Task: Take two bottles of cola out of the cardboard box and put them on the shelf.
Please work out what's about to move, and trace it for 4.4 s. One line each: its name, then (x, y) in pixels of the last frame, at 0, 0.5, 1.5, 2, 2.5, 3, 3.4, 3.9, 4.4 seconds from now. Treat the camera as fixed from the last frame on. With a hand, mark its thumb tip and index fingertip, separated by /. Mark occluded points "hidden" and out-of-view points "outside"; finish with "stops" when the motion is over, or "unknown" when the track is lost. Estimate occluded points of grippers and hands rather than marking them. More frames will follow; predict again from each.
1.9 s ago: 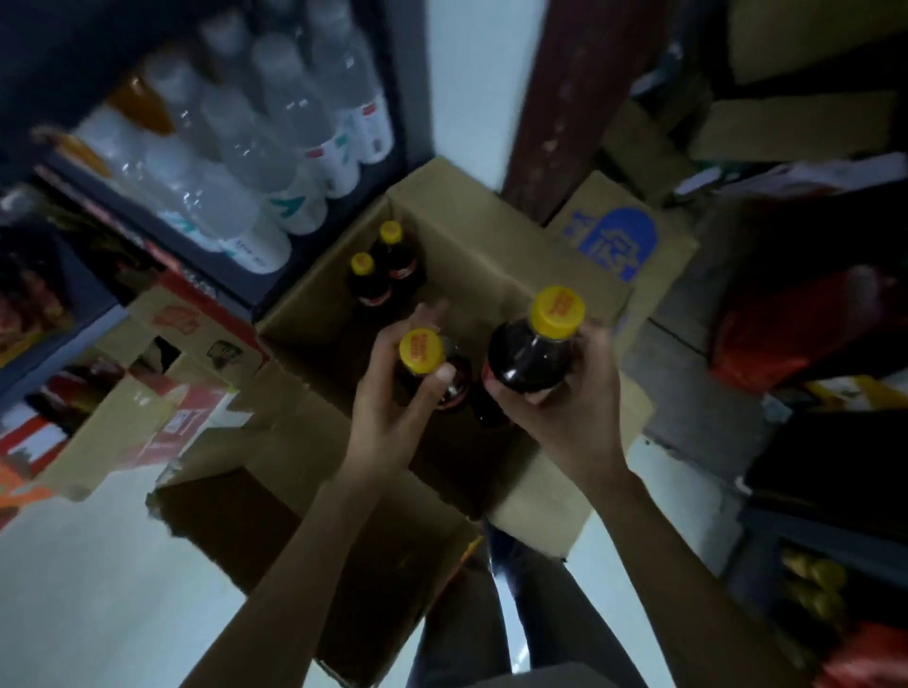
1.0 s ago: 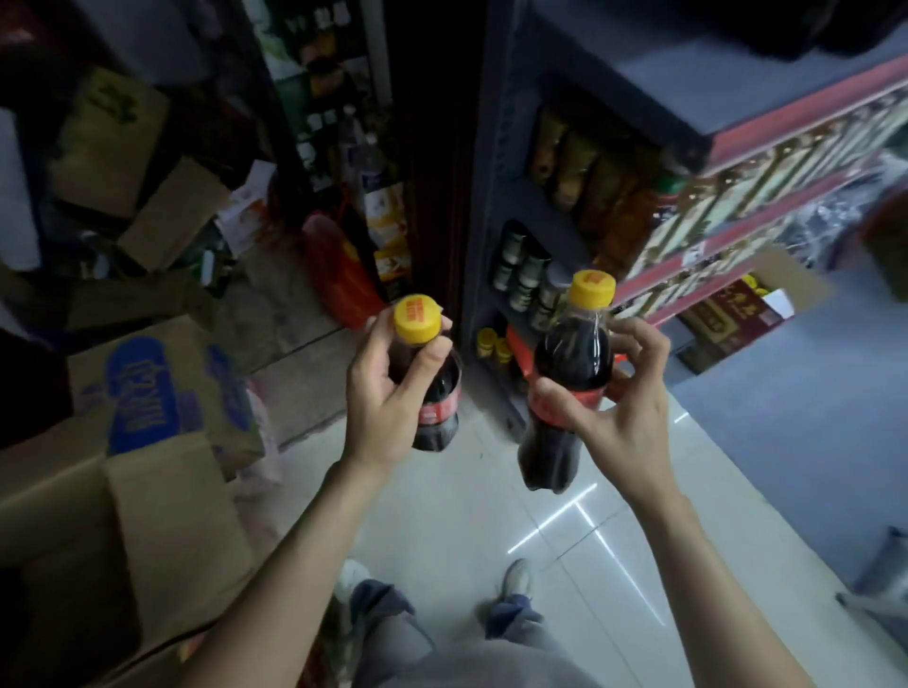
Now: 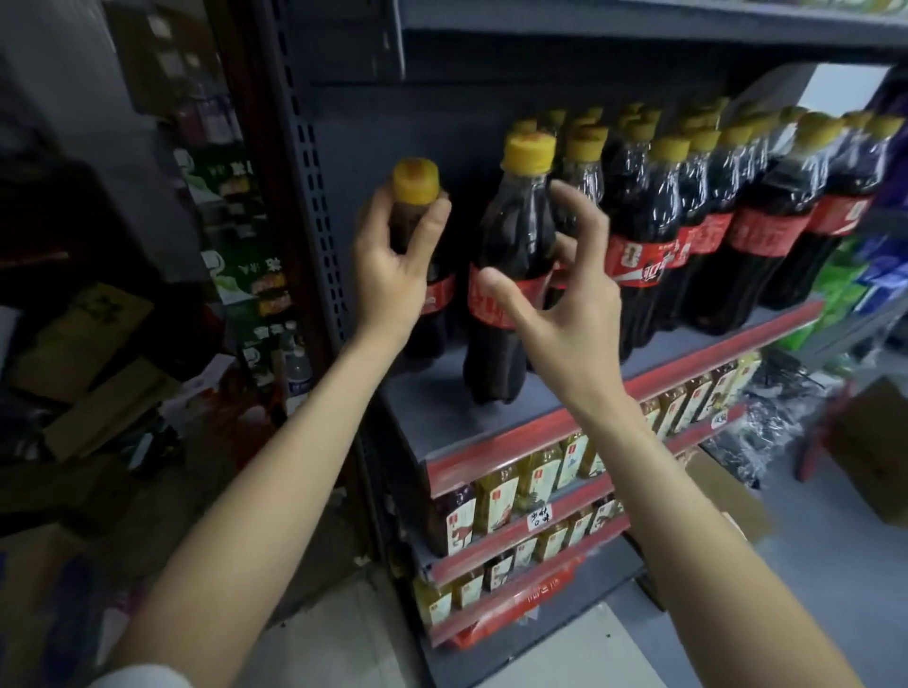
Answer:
cola bottle with yellow cap: (423, 270) (439, 222) (447, 218) stops
cola bottle with yellow cap: (508, 277) (478, 230) (508, 204) hidden hidden hidden hidden hidden hidden
left hand: (443, 196)/(433, 193) (449, 154)/(451, 156) (426, 199)/(417, 175) (126, 633)/(151, 612) outside outside outside outside outside
right hand: (484, 260)/(554, 186) (484, 241)/(511, 170) (483, 235)/(482, 201) (244, 571)/(241, 556) outside outside outside outside outside

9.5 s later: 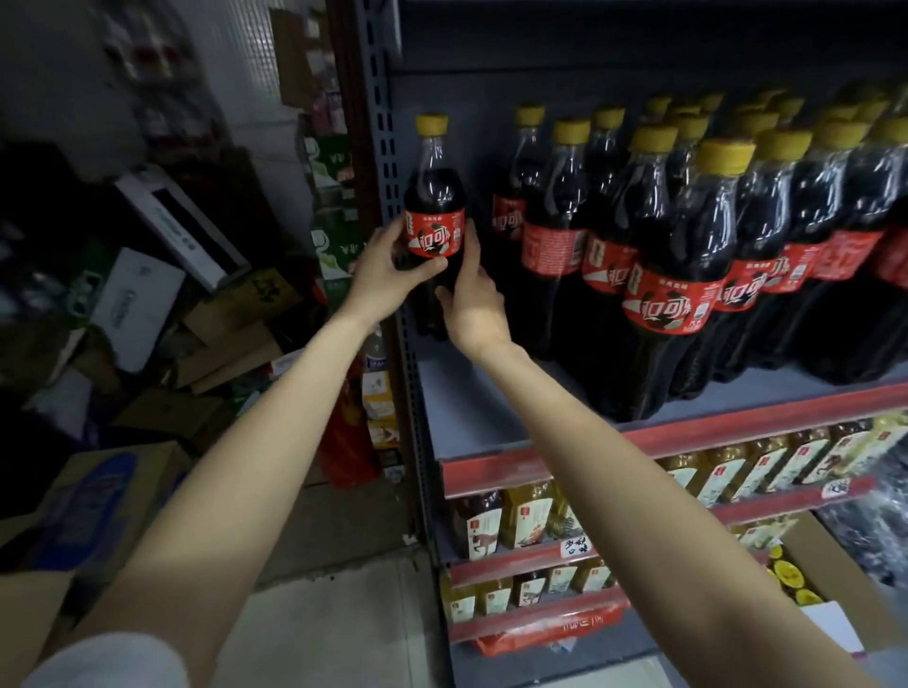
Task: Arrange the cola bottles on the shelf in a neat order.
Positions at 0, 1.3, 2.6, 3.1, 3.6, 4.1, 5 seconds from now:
cola bottle with yellow cap: (514, 216) (514, 216) (514, 216) (517, 213) (514, 244) (460, 257) (455, 251)
cola bottle with yellow cap: (555, 244) (538, 242) (428, 226) (434, 211) stops
cola bottle with yellow cap: (433, 227) (414, 159) stops
left hand: (444, 261)/(417, 213) (559, 273)/(516, 228) (438, 262)/(396, 217) (520, 228)/(491, 203) (479, 280)/(492, 244) (429, 306)/(430, 261) (436, 256)/(434, 248)
right hand: (444, 288)/(472, 218) (516, 343)/(555, 281) (427, 286)/(465, 229) (498, 302)/(540, 240) (504, 342)/(541, 261) (472, 330)/(489, 263) (453, 323)/(489, 244)

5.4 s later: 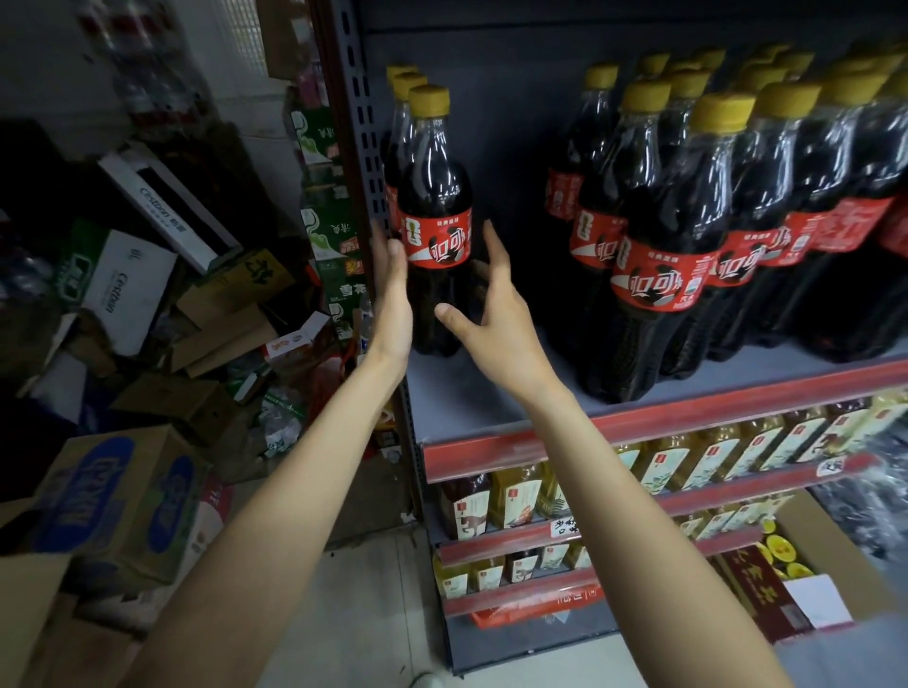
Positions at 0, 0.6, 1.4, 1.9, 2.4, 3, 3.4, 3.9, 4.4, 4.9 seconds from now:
cola bottle with yellow cap: (436, 230) (513, 171) stops
cola bottle with yellow cap: (664, 262) (659, 272) (449, 266) (449, 266) (449, 266) (448, 269) (458, 264) stops
cola bottle with yellow cap: (606, 227) (606, 227) (606, 227) (615, 235) (543, 221) (478, 179) (479, 179) (486, 120) stops
cola bottle with yellow cap: (743, 248) (743, 248) (743, 248) (743, 248) (743, 248) (743, 248) (743, 248) (733, 246) (586, 237) (499, 202)
left hand: (403, 232)/(396, 224) (624, 308)/(607, 262) (446, 334)/(405, 263) (472, 339)/(370, 256) (484, 340)/(404, 256) (483, 343)/(403, 253) (484, 334)/(439, 272) (680, 279)/(675, 234) (508, 338)/(525, 289) (424, 329)/(404, 290)
right hand: (438, 308)/(486, 224) (598, 350)/(699, 280) (450, 348)/(491, 257) (578, 319)/(659, 256) (528, 299)/(575, 195) (486, 238)/(491, 158) (493, 252)/(499, 177) (677, 327)/(762, 256) (556, 318)/(604, 238) (483, 258)/(523, 194)

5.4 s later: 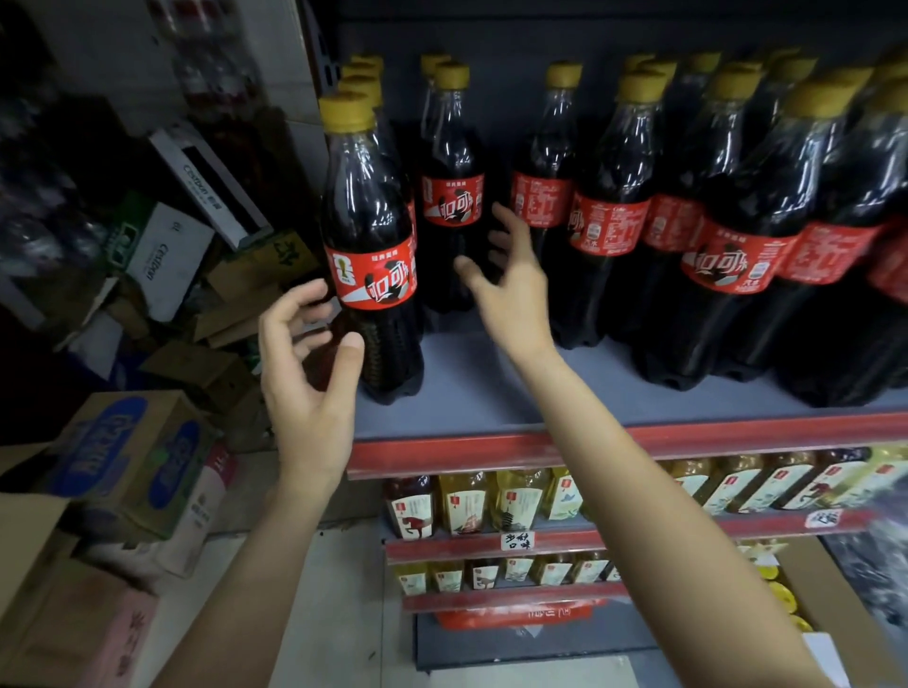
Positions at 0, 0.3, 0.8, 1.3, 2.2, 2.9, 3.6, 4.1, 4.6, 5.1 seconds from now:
cola bottle with yellow cap: (609, 220) (609, 219) (524, 235) (455, 223) (453, 185) stops
cola bottle with yellow cap: (542, 194) (542, 194) (542, 194) (542, 194) (543, 197) (519, 264) (463, 261) (454, 258) stops
cola bottle with yellow cap: (741, 248) (741, 248) (741, 248) (741, 248) (741, 248) (741, 248) (741, 248) (741, 248) (734, 258) (550, 204)
left hand: (351, 332)/(320, 286) (404, 335)/(327, 265) (401, 334)/(329, 266) (399, 335)/(325, 267) (400, 334)/(327, 267) (522, 344)/(482, 275) (487, 359)/(447, 289) (590, 349)/(578, 285) (688, 324)/(668, 267) (497, 336)/(451, 267)
right hand: (462, 264)/(496, 210) (555, 282)/(646, 222) (503, 308)/(571, 200) (451, 298)/(495, 191) (504, 259)/(578, 172) (514, 340)/(542, 242) (474, 344)/(504, 241) (687, 337)/(746, 290) (668, 336)/(782, 232) (538, 275)/(585, 172)

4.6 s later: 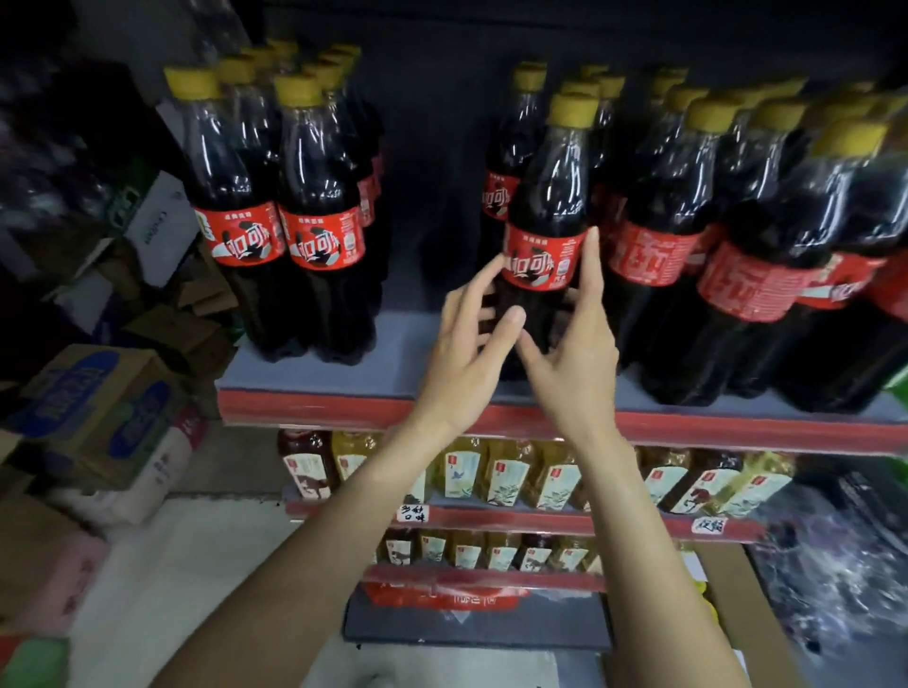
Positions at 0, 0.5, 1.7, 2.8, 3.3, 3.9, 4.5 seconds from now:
cola bottle with yellow cap: (543, 248) (431, 192) (412, 54) (412, 54) (412, 54) (412, 54) hidden
cola bottle with yellow cap: (506, 184) (506, 184) (506, 184) (418, 180) (409, 175) (410, 125) (410, 125)
cola bottle with yellow cap: (552, 214) (552, 214) (552, 214) (552, 214) (552, 214) (526, 217) (424, 204)
left hand: (514, 307)/(507, 255) (358, 305)/(297, 233) (462, 228)/(443, 188) (428, 191)/(390, 163) (411, 199)/(400, 178) (451, 225)/(486, 215) (395, 262)/(405, 237)
right hand: (514, 321)/(601, 231) (428, 259)/(469, 166) (483, 267)/(499, 209) (425, 249)/(453, 165) (447, 261)/(448, 193) (497, 294)/(563, 220) (421, 272)/(457, 198)

